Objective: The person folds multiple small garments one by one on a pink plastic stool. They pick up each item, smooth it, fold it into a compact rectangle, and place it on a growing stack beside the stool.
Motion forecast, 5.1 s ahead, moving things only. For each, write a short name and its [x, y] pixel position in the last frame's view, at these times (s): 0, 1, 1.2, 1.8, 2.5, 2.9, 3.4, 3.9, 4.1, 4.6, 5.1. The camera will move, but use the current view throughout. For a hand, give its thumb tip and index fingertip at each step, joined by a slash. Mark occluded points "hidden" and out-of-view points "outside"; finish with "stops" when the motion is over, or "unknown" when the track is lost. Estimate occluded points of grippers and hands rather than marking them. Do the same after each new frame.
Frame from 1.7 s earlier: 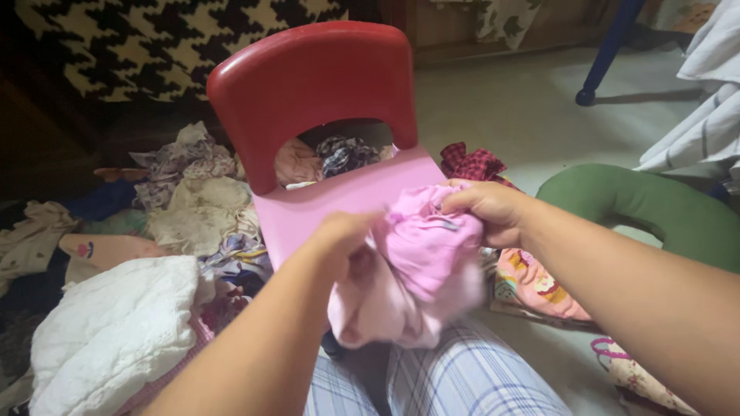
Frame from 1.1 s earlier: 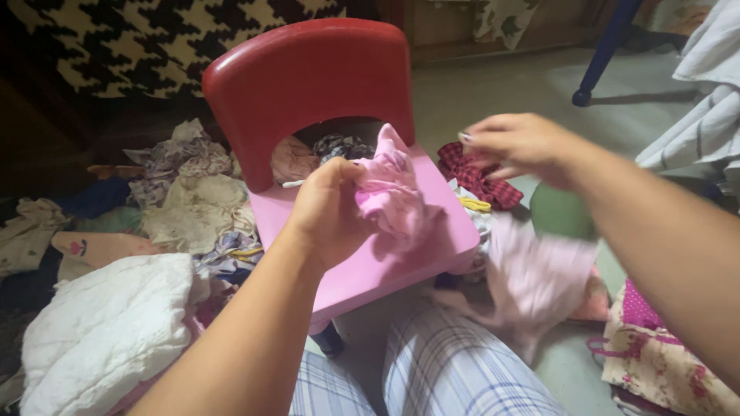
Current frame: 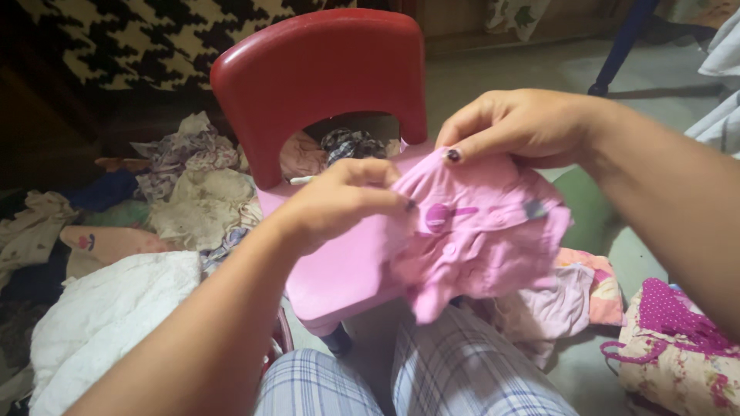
bright pink printed shirt: [476, 229] [382, 217] [387, 238] [385, 200] [385, 206] [390, 205] [382, 204] [388, 207] [388, 226] [409, 209] [398, 219]
left hand: [405, 206]/[409, 199] [308, 286]/[323, 272] [314, 237]/[307, 235] [301, 160]/[295, 143] [307, 214]/[319, 195] [309, 169]/[306, 151] [336, 209]/[324, 187] [334, 236]/[325, 230] [330, 295]/[323, 283] [322, 195]/[300, 171] [308, 223]/[293, 203]
right hand: [455, 160]/[442, 168] [483, 230]/[475, 229] [464, 202]/[465, 200] [446, 155]/[442, 149] [444, 174]/[439, 166] [442, 160]/[437, 156] [438, 198]/[431, 186] [459, 227]/[446, 211] [491, 256]/[481, 243] [494, 194]/[492, 199] [486, 213]/[487, 207]

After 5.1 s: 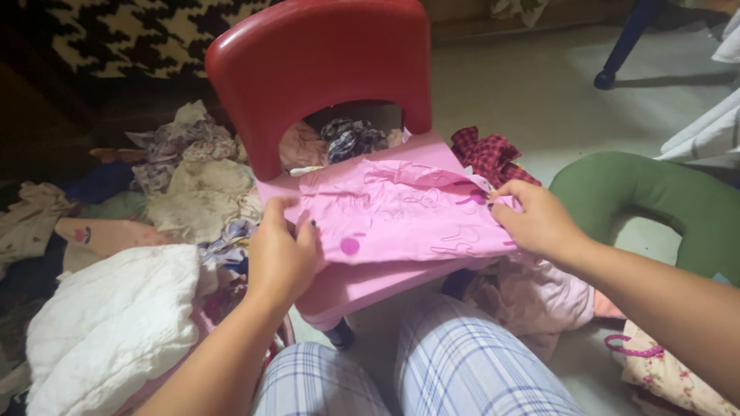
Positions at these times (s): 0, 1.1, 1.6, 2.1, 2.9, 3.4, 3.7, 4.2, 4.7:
bright pink printed shirt: [405, 214] [412, 220] [409, 212] [411, 231] [403, 214] [406, 209] [415, 214] [372, 213] [371, 220]
left hand: [311, 219]/[295, 198] [336, 165]/[325, 164] [322, 201]/[338, 161] [320, 217]/[321, 198] [365, 201]/[359, 195] [376, 210]/[377, 202] [391, 188]/[399, 166] [318, 144]/[342, 158] [323, 206]/[300, 182]
right hand: [497, 207]/[497, 201] [469, 171]/[465, 152] [505, 177]/[495, 172] [511, 187]/[512, 181] [422, 189]/[419, 160] [486, 176]/[459, 212] [489, 185]/[470, 194] [396, 116]/[394, 119] [426, 187]/[433, 171]

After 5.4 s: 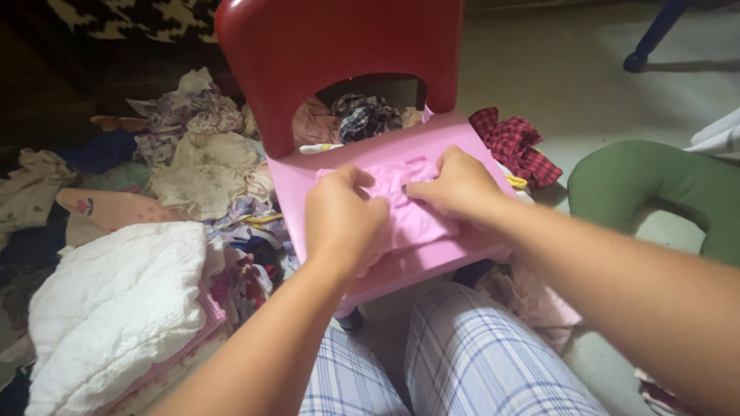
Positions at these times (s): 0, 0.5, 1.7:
bright pink printed shirt: [395, 208] [322, 225] outside
left hand: [374, 202]/[367, 185] [324, 169]/[335, 180] outside
right hand: [414, 190]/[442, 174] [362, 254]/[355, 235] [287, 199]/[282, 193]

